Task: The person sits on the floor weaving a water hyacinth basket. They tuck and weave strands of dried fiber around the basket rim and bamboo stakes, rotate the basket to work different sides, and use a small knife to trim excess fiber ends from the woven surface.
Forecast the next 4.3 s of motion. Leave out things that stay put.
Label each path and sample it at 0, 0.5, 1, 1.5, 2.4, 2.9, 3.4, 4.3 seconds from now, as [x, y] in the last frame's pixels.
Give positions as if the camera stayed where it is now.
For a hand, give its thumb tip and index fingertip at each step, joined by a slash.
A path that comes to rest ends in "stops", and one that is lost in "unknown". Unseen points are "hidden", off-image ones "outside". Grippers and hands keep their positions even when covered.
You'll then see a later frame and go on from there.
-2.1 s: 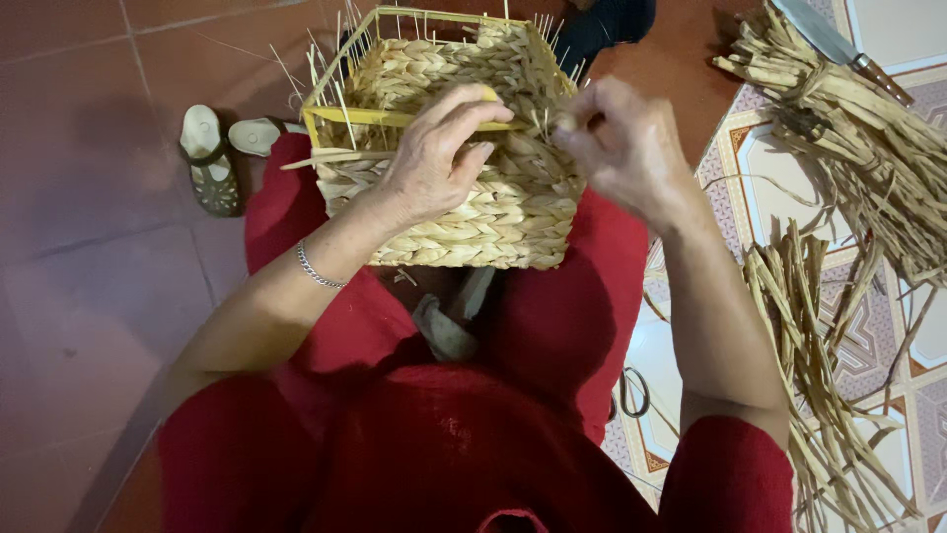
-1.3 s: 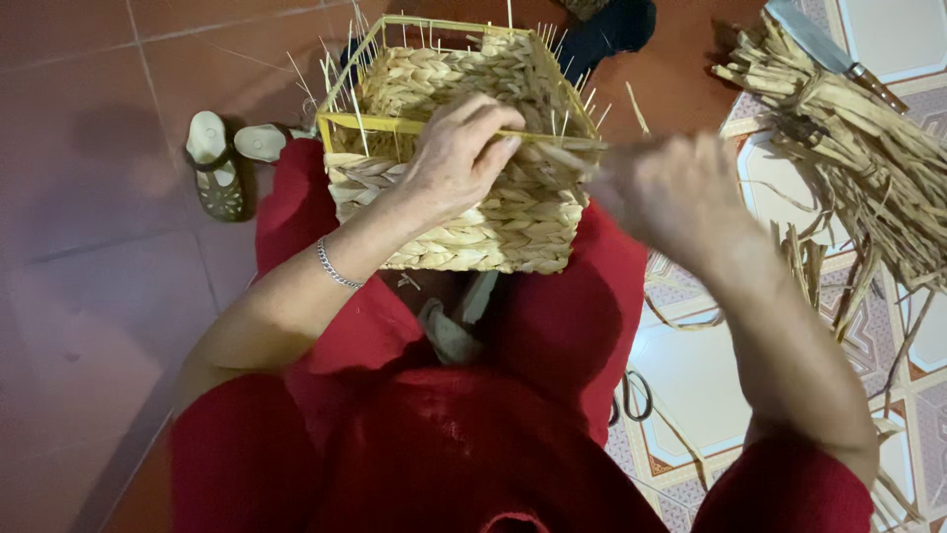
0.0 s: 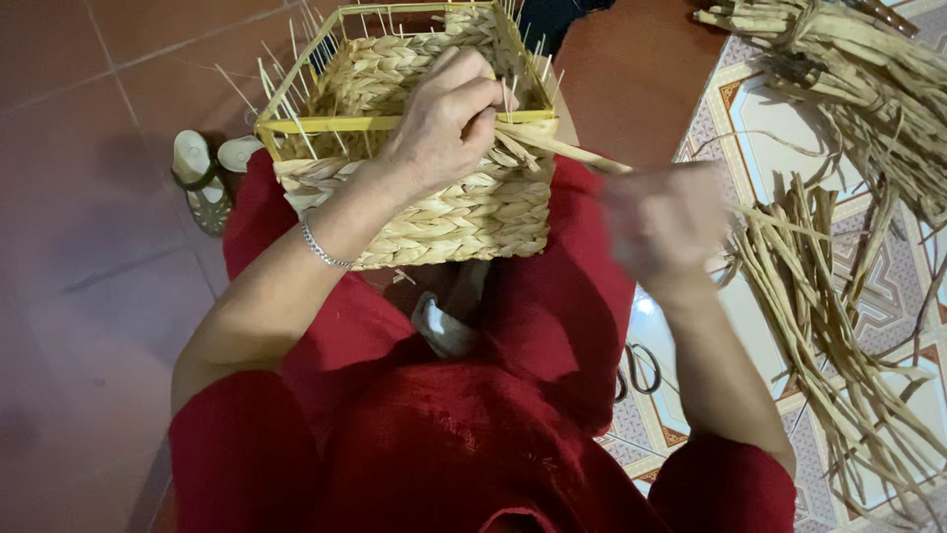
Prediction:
woven water hyacinth basket: [411, 141] [419, 139] [411, 137] [410, 141] [412, 160] [482, 173] [508, 161] [565, 154]
flat dried fiber strand: [607, 164] [544, 140] [575, 208] [568, 210] [536, 223] [567, 208] [625, 231] [703, 211]
left hand: [485, 103]/[502, 106] [487, 142]/[512, 108] [533, 124]/[531, 119] [534, 139]/[519, 127] [502, 133]/[492, 116] [470, 134]/[469, 138] [480, 129]/[471, 119] [534, 132]/[541, 89]
right hand: [606, 178]/[612, 187] [551, 140]/[566, 136] [565, 99]/[577, 110] [555, 110]/[566, 117] [539, 224]/[559, 200] [577, 237]/[568, 237] [674, 272]/[678, 262] [805, 206]/[793, 210]

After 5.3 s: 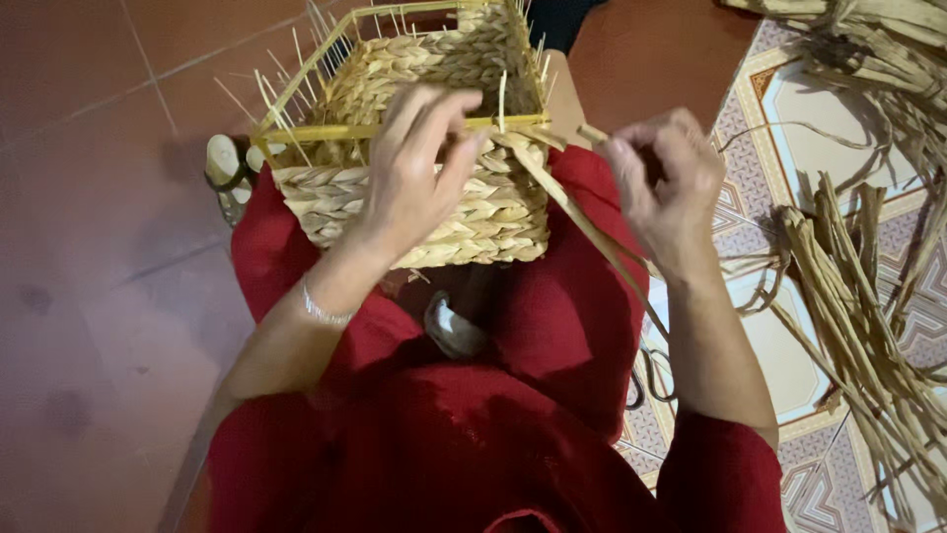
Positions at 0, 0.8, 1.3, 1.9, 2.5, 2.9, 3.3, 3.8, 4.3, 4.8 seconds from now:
woven water hyacinth basket: [407, 141] [392, 125] [396, 133] [399, 140] [397, 148] [398, 153] [398, 148] [402, 128] [404, 120] [408, 108]
flat dried fiber strand: [570, 207] [503, 149] [544, 204] [616, 191] [557, 223] [573, 240] [596, 216] [488, 178] [488, 165] [485, 147]
long dried fiber strand: [629, 155] [659, 172] [660, 215] [630, 184] [627, 204] [661, 219] [652, 191] [511, 71] [517, 62] hidden
left hand: [487, 137]/[476, 109] [485, 148]/[478, 143] [504, 105]/[505, 71] [503, 127]/[503, 123] [508, 127]/[510, 125] [503, 131]/[506, 130] [504, 138]/[506, 135] [508, 138]/[515, 129] [513, 132]/[517, 126] [504, 102]/[528, 93]
right hand: [605, 142]/[614, 145] [522, 123]/[530, 112] [544, 137]/[550, 129] [747, 224]/[747, 236] [588, 281]/[593, 267] [635, 315]/[642, 303] [740, 199]/[730, 190] [520, 132]/[520, 129] [520, 152]/[524, 134] [525, 156]/[526, 129]

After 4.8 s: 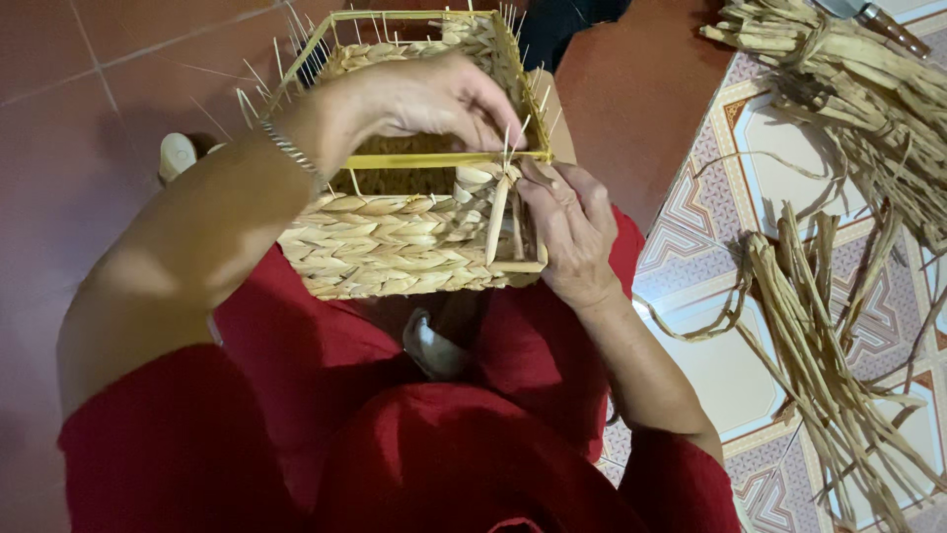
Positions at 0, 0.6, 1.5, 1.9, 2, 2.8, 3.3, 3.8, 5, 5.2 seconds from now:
woven water hyacinth basket: [407, 160] [403, 155] [418, 169] [417, 169] [420, 170] [424, 164] [425, 166] [424, 170] [421, 178] [429, 177]
flat dried fiber strand: [499, 219] [516, 213] [491, 103] [496, 92] [501, 98] [588, 274] stops
long dried fiber strand: hidden hidden hidden hidden hidden [623, 140] [490, 100] [489, 105] [650, 145] [623, 155]
left hand: [500, 145]/[523, 135] [509, 145]/[509, 144] [461, 36]/[456, 15] [498, 21]/[489, 19] [508, 21]/[499, 21] [529, 149]/[531, 140] [521, 157]/[521, 149] [528, 158]/[520, 153] [516, 188]/[515, 184] [536, 182]/[528, 184]
right hand: [523, 204]/[527, 180] [522, 183]/[532, 172] [531, 198]/[554, 167] [523, 207]/[540, 193] [535, 206]/[547, 192] [559, 166]/[555, 148] [552, 160]/[555, 143] [558, 160]/[555, 154] [748, 145]/[743, 146] [654, 169]/[666, 148]

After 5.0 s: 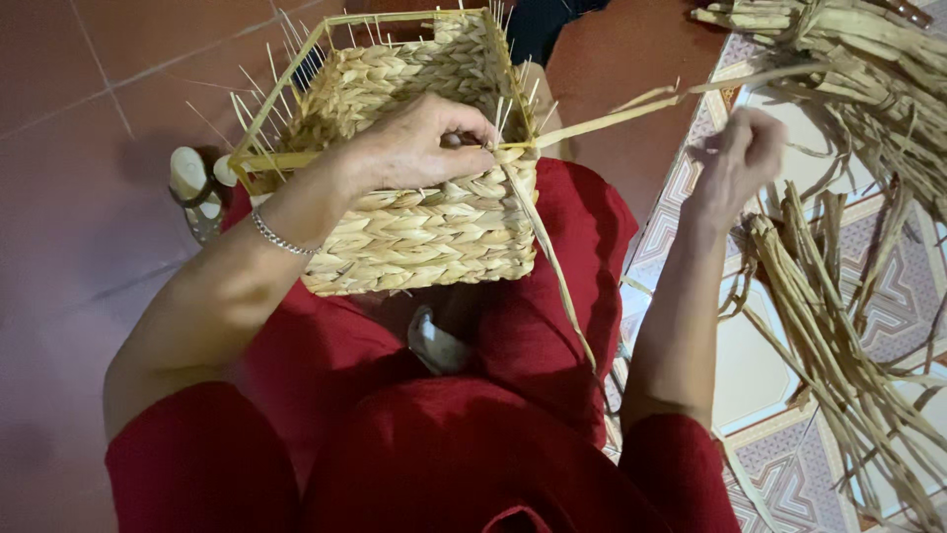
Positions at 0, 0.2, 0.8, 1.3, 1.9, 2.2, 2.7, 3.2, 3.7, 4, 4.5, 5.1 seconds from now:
woven water hyacinth basket: [397, 160] [405, 159] [404, 155] [408, 164] [410, 160] [407, 159] [410, 167] [414, 178] [420, 178] [418, 173] [424, 187] [416, 185]
flat dried fiber strand: [553, 264] [553, 264] [553, 264] [552, 218] hidden hidden hidden hidden hidden hidden hidden hidden
long dried fiber strand: [629, 114] [602, 127] [564, 150] [623, 135] [573, 147] [573, 156] [571, 156] [569, 171] [575, 166] [578, 161] [582, 173] [583, 185]
left hand: [494, 166]/[494, 163] [515, 159]/[508, 163] [509, 141]/[482, 165] [526, 157]/[529, 153] [523, 119]/[514, 151] [510, 114]/[509, 141] [506, 161]/[496, 161] [570, 155]/[545, 149] [510, 196]/[493, 113] [511, 181]/[489, 168] [509, 200]/[510, 142] [543, 159]/[540, 169]
right hand: [737, 113]/[732, 115] [634, 139]/[645, 115] [571, 141]/[591, 145] [549, 231]/[562, 209] [584, 134]/[587, 135] [586, 148]/[588, 155] [577, 147]/[581, 156] [568, 154]/[574, 164] [576, 152]/[577, 163] [578, 146]/[583, 159] [582, 150]/[586, 164] [572, 155]/[576, 172]

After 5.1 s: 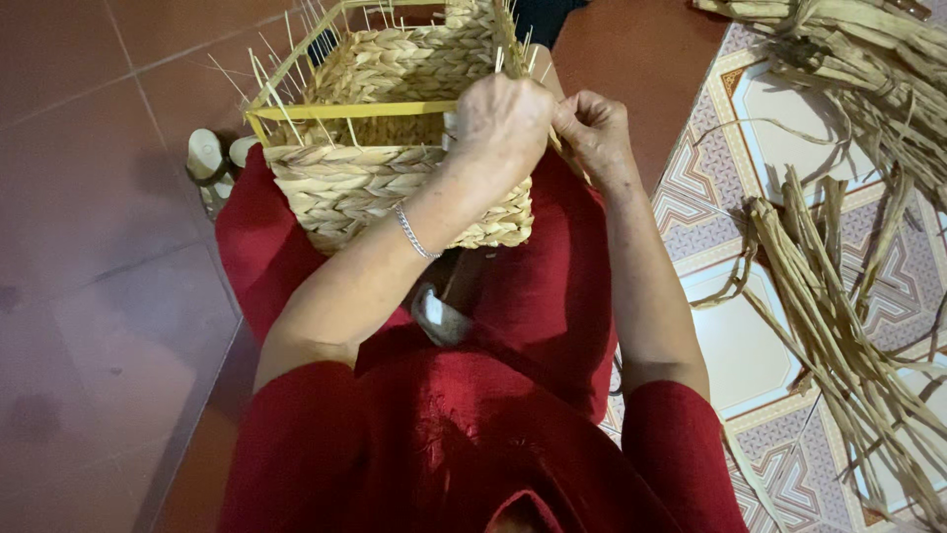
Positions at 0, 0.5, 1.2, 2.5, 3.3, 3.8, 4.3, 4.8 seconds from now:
woven water hyacinth basket: [400, 126] [378, 159] [533, 190] [569, 203] [564, 204] [568, 206] [566, 208] [559, 211]
long dried fiber strand: [562, 136] [476, 132] [477, 223] hidden hidden hidden hidden hidden
left hand: [520, 103]/[518, 115] [340, 126]/[341, 160] [297, 175]/[309, 191] [425, 212]/[431, 183] [418, 170]/[415, 143] [417, 183]/[450, 175] [447, 234]/[449, 187] [424, 209]/[429, 194]
right hand: [552, 106]/[556, 123] [551, 75]/[558, 63] [711, 171]/[747, 147] [490, 201]/[486, 206] [491, 227]/[503, 230] [461, 268]/[467, 256] [475, 206]/[489, 203] [473, 191]/[498, 193]

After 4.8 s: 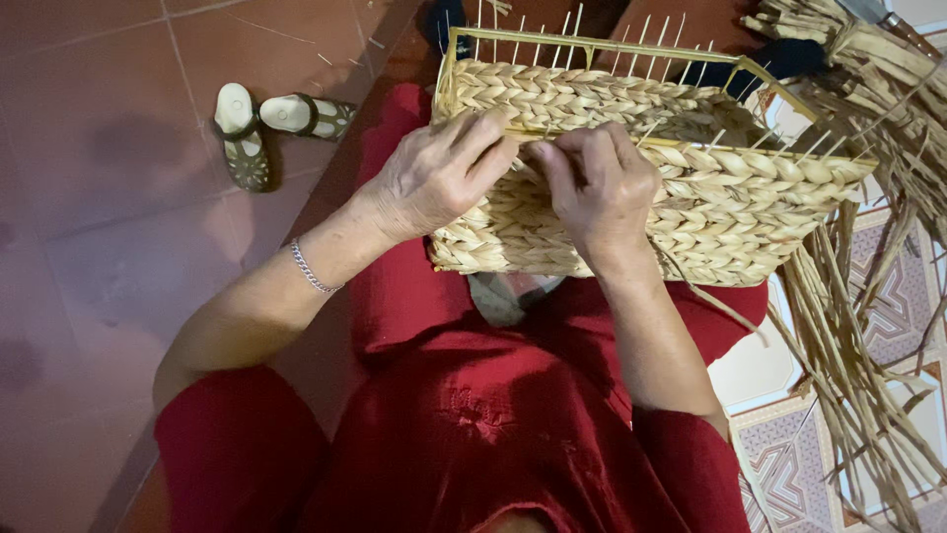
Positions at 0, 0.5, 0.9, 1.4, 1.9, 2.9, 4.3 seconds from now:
woven water hyacinth basket: [633, 166] [633, 172] [628, 173] [604, 212] [641, 195] [645, 187] [644, 200]
left hand: [492, 155]/[504, 136] [486, 147]/[487, 139] [483, 124]/[512, 98] [481, 166]/[504, 155] [534, 188]/[528, 167] [537, 149]/[569, 128] [563, 185]/[564, 184]
right hand: [542, 143]/[570, 145] [534, 167]/[563, 187] [583, 184]/[609, 192] [526, 246]/[545, 241] [595, 162]/[615, 161] [602, 216]/[632, 202] [617, 170]/[644, 183]

